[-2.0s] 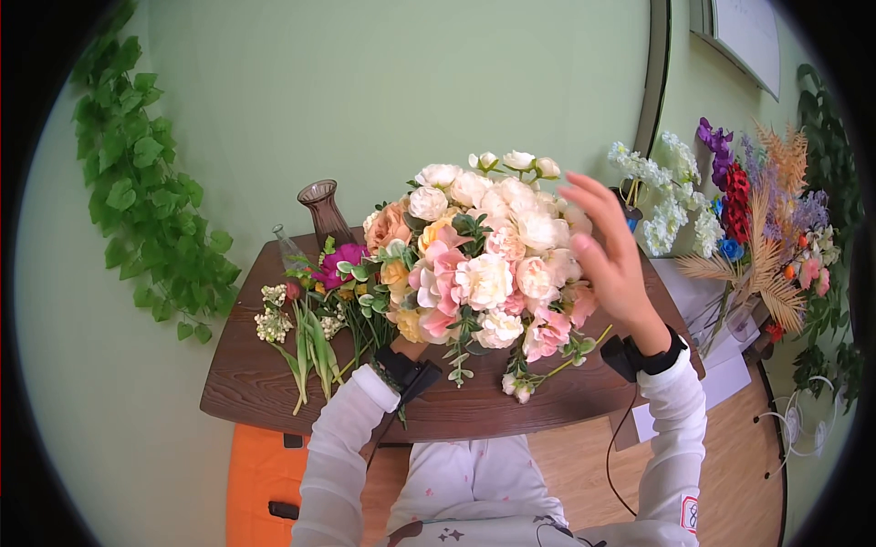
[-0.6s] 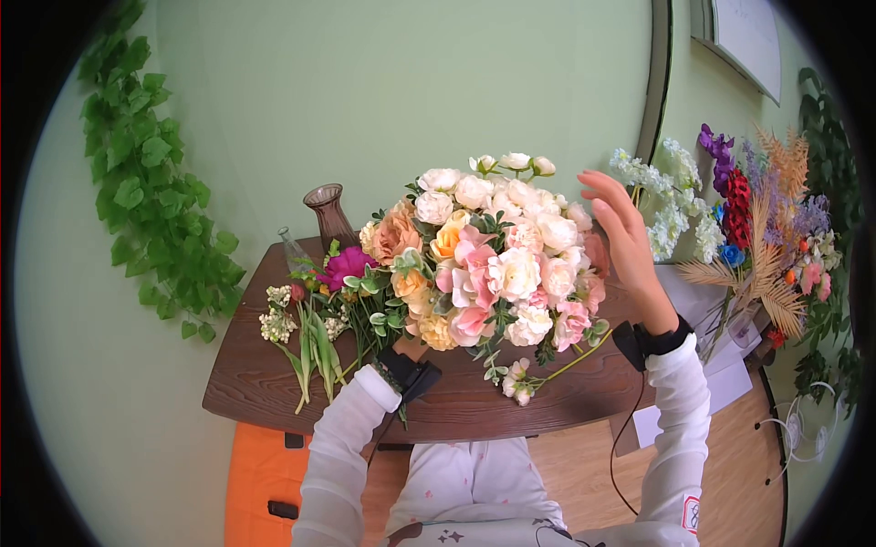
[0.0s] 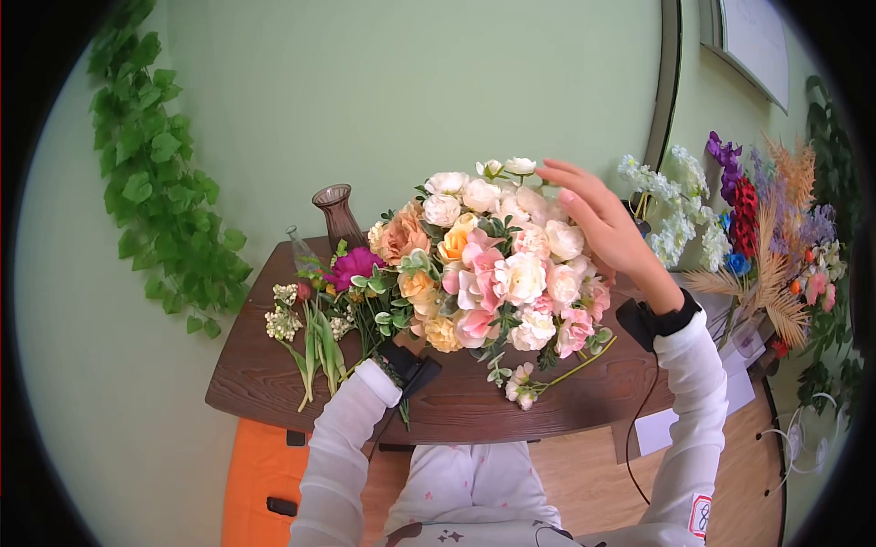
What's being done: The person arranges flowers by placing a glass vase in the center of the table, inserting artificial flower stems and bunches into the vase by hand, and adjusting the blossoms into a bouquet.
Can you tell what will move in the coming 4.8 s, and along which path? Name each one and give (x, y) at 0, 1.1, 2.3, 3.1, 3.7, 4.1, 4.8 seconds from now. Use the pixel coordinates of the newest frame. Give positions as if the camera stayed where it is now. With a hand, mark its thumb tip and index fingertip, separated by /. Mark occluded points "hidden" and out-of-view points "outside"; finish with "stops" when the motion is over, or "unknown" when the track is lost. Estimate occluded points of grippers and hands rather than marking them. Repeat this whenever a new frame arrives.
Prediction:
pink and cream bouquet in glass vase: (490, 267) (478, 271) (471, 261) (478, 263) (474, 264) (475, 261) (465, 263)
white rosebud stem: (509, 171) (510, 170) (510, 174) (491, 172) (497, 190) (491, 177) (490, 185)
left hand: (473, 275)/(475, 270) (444, 281)/(449, 278) (448, 268)/(455, 269) (440, 273)/(450, 276) (459, 275)/(468, 279) (449, 267)/(459, 272) (425, 257)/(446, 249)
right hand: (562, 205)/(541, 176) (502, 349)/(478, 305) (505, 249)/(497, 223) (499, 172)/(480, 142) (493, 198)/(488, 184) (508, 171)/(498, 160) (522, 177)/(510, 184)

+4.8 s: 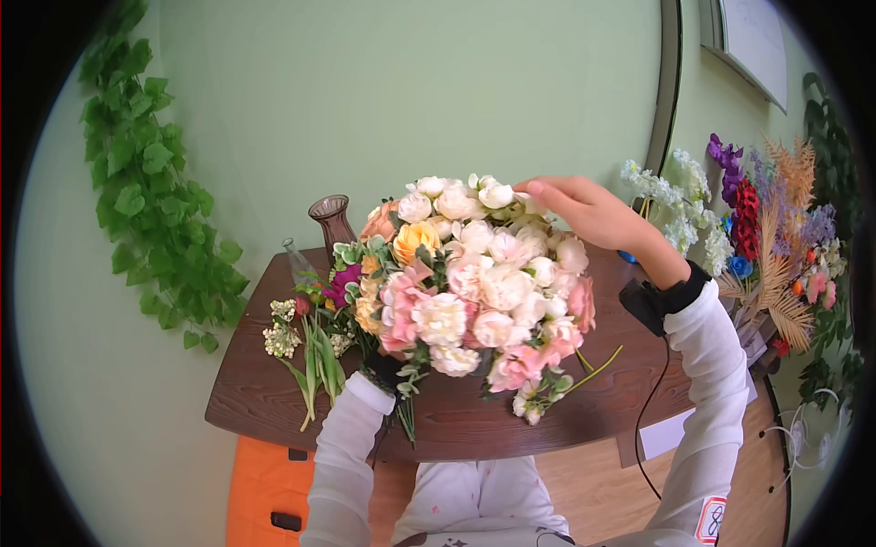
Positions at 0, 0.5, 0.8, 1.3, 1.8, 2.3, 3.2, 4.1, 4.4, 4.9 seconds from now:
pink and cream bouquet in glass vase: (472, 280) (451, 280) (440, 276) (435, 276) (427, 277) (432, 280) (430, 275) (435, 280) stops
white rosebud stem: (498, 198) (480, 232) (456, 243) (451, 246) (457, 240) (466, 246) (524, 255) (619, 135) (629, 235) (569, 304)
left hand: (431, 276)/(452, 265) (416, 296)/(439, 285) (415, 298)/(437, 286) (407, 314)/(429, 302) (425, 308)/(443, 296) (448, 294)/(465, 282) (448, 317)/(464, 303) (446, 341)/(460, 324) (451, 345)/(463, 328) (444, 363)/(452, 343)
right hand: (533, 190)/(519, 197) (545, 212)/(533, 217) (537, 226)/(529, 224) (537, 243)/(532, 230) (473, 340)/(462, 320) (528, 345)/(521, 339) (548, 268)/(539, 261) (712, 101)/(706, 97) (678, 197)/(674, 199) (600, 261)/(599, 265)

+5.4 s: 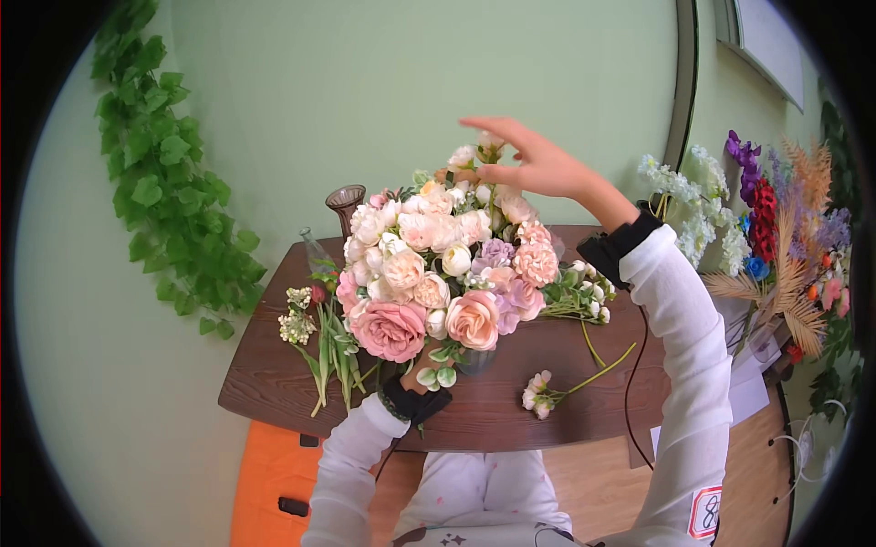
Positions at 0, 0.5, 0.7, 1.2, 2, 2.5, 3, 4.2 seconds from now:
left hand: (475, 370)/(479, 350) (473, 337)/(476, 320) (471, 335)/(472, 319) (469, 346)/(469, 327) (467, 353)/(465, 332) (455, 361)/(452, 336) (403, 412)/(404, 402) (440, 277)/(464, 264)
right hand: (487, 166)/(471, 126) (528, 199)/(510, 159) (538, 205)/(516, 171) (494, 224)/(485, 199) (516, 252)/(519, 207) (527, 229)/(530, 221) (490, 244)/(476, 219) (498, 238)/(479, 230)

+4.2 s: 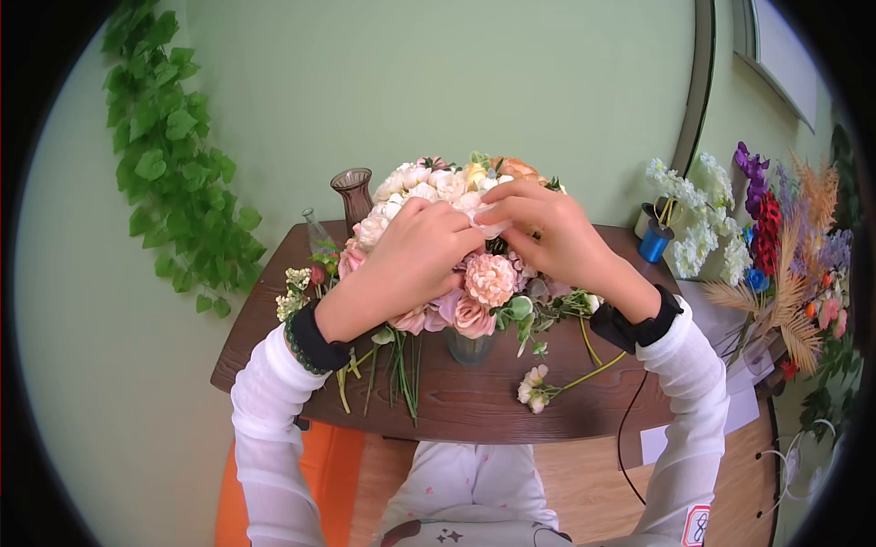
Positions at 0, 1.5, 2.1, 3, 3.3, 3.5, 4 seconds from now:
pink and cream bouquet in glass vase: (460, 250) (453, 251) (456, 252) (452, 251) (446, 253) stops
left hand: (446, 263)/(471, 251) (447, 269)/(475, 231) (453, 277)/(477, 244) (432, 323)/(417, 247) (405, 251)/(406, 206) (421, 228)/(424, 189) (431, 253)/(429, 203)
right hand: (507, 227)/(489, 217) (493, 281)/(485, 264) (498, 292)/(497, 280) (505, 269)/(491, 236) (495, 227)/(482, 210) (458, 217)/(452, 205) (465, 239)/(464, 233)

